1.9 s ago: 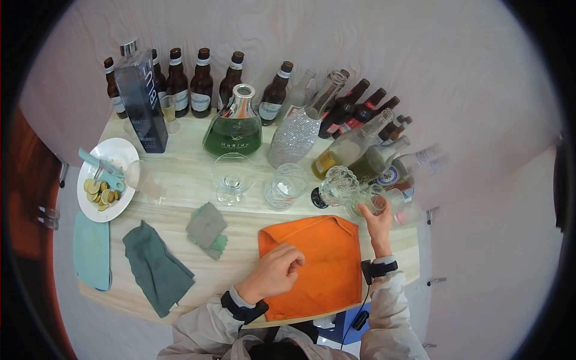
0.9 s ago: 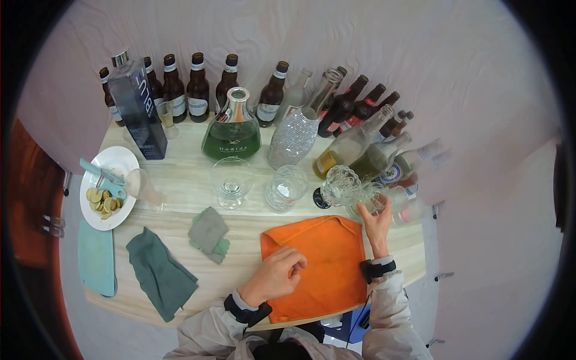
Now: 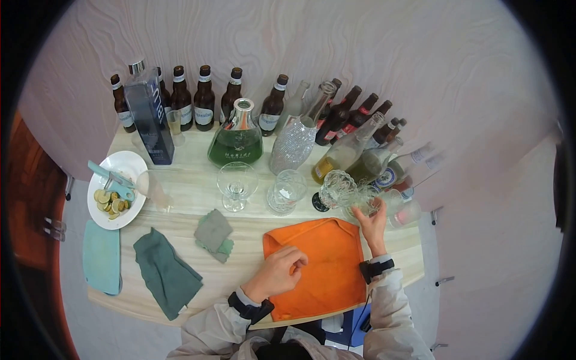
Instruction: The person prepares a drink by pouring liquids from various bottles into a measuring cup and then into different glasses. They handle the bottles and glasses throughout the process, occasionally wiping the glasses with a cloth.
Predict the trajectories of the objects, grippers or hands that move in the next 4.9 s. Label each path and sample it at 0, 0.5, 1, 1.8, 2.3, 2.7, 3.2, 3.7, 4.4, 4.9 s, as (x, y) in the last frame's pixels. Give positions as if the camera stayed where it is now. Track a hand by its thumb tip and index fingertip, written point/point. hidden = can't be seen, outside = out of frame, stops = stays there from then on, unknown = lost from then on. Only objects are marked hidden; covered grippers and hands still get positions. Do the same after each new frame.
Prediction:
cut-glass goblet with black base: (336, 191) (336, 191) (336, 191) (317, 241) (307, 254) (307, 256) (313, 257) stops
clear bottle of yellow liquid: (344, 153) (344, 153) (344, 153) (344, 153) (344, 153) (357, 155) (369, 256) (382, 259) stops
left hand: (297, 269)/(303, 263) (299, 269)/(303, 263) (302, 268)/(305, 263) (313, 267)/(303, 230) (311, 273)/(304, 234) (310, 276)/(303, 236) stops
right hand: (354, 209)/(375, 197) (347, 215)/(373, 198) (334, 229)/(367, 205) (313, 255)/(335, 216) (363, 157)/(369, 145) (371, 121)/(369, 131) (358, 256)/(363, 254) (353, 266)/(357, 257) (355, 263)/(358, 254) (357, 261)/(359, 257)

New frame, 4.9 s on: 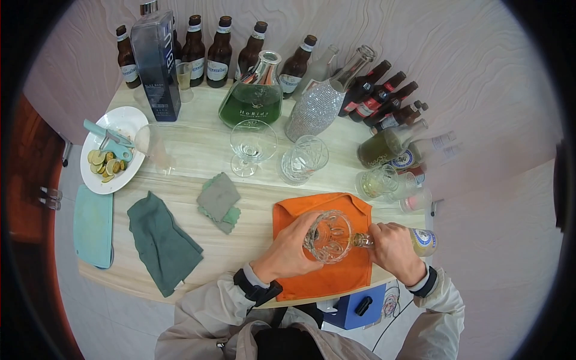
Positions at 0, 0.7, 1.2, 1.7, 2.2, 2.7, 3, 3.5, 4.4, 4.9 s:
cut-glass goblet with black base: (327, 236) (328, 237) (329, 238) (320, 234) (320, 236) (319, 236) (319, 235) (326, 240) (356, 170) (354, 171)
clear bottle of yellow liquid: (400, 241) (400, 243) (395, 246) (390, 242) (400, 148) (368, 130) stops
right hand: (372, 243)/(375, 238) (371, 244)/(376, 238) (373, 248)/(376, 239) (388, 246)/(395, 239) (425, 114)/(416, 126) (385, 96)/(381, 106) (377, 113)/(390, 109) (323, 266)/(340, 209) (347, 179)/(376, 158) (288, 168)/(319, 142)

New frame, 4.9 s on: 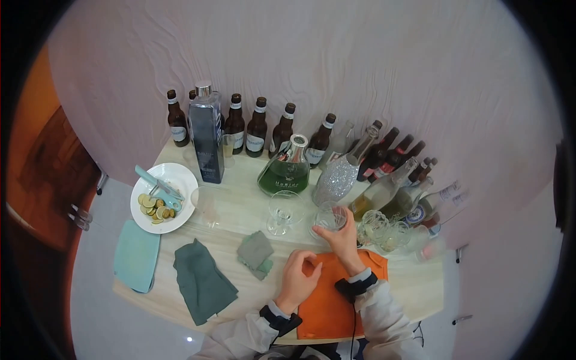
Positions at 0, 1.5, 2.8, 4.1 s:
ribbed clear glass tumbler: (328, 220) (337, 275) (344, 286) hidden
sparkly silver textured bottle: (339, 176) (418, 264) (415, 282) (424, 286)
left hand: (320, 265)/(312, 257) (344, 295)/(333, 258) (342, 300)/(340, 265) unknown
right hand: (314, 229)/(339, 207) (429, 244)/(432, 250) (378, 285)/(383, 282) (385, 287)/(389, 285)

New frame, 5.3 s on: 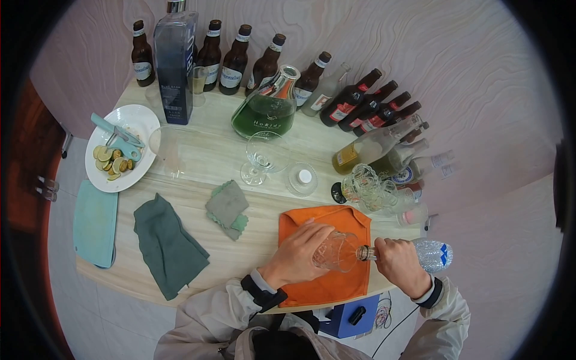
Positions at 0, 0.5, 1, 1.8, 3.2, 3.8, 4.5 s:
ribbed clear glass tumbler: (335, 251) (335, 252) (335, 252) (336, 253) (325, 235) (323, 232) (312, 174)
sparkly silver textured bottle: (417, 255) (418, 255) (419, 255) (405, 257) (334, 126) stops
left hand: (329, 266)/(332, 227) (328, 267)/(333, 228) (327, 267)/(333, 228) (335, 271)/(336, 229) (329, 252)/(323, 214) (331, 253)/(322, 211) (319, 190)/(305, 158)
right hand: (379, 252)/(383, 252) (380, 253)/(383, 252) (380, 253)/(384, 251) (377, 256)/(381, 253) (358, 77)/(352, 94) (355, 80)/(358, 88) (385, 272)/(380, 277)

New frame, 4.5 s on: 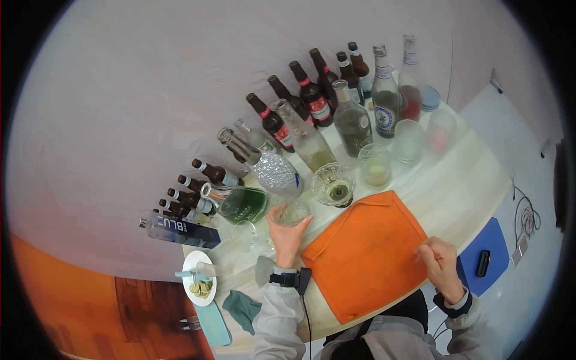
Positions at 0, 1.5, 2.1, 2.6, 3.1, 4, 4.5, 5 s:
clear stemmed cocktail glass: (255, 237) (267, 267) (261, 272) (274, 275) (294, 275) (307, 276) (304, 277) (285, 280)
green liquor decanter with silver neck: (238, 202) (238, 202) (235, 208) (225, 217) (358, 249) (369, 241) (370, 240) (363, 247)
left hand: (311, 217)/(281, 207) (279, 268)/(251, 253) (271, 275)/(246, 259) (286, 281)/(260, 259) (306, 290)/(286, 260) (318, 290)/(303, 257) (316, 291)/(300, 260) (300, 294)/(283, 265)
right hand: (420, 248)/(420, 255) (228, 217)/(222, 183) (207, 206)/(221, 201) (187, 222)/(185, 208) (331, 273)/(326, 259) (340, 272)/(337, 257) (343, 271)/(339, 256) (337, 272)/(335, 256)

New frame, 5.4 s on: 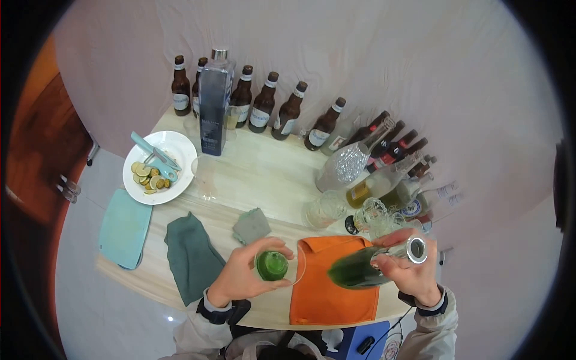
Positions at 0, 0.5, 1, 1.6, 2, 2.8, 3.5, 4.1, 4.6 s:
clear stemmed cocktail glass: (276, 265) (258, 276) (255, 271) (278, 204) (292, 186) stops
green liquor decanter with silver neck: (369, 265) (295, 161) (287, 155) stops
dark green cloth: (192, 256) (192, 256) (192, 256) (192, 256) (192, 256) (226, 266) (280, 262) (298, 301) (270, 305)
left hand: (287, 285)/(286, 245) (271, 292)/(259, 258) (268, 287)/(256, 252) (294, 223)/(277, 188) (302, 203)/(290, 175) (229, 278)/(224, 270) (221, 262)/(243, 260) (284, 284)/(287, 279) (257, 286)/(255, 297)
right hand: (373, 261)/(384, 248) (298, 135)/(305, 139) (286, 130)/(296, 136) (333, 188)/(349, 154) (356, 301)/(361, 283) (285, 300)/(285, 291) (267, 314)/(272, 289) (283, 309)/(289, 291) (262, 335)/(253, 325)

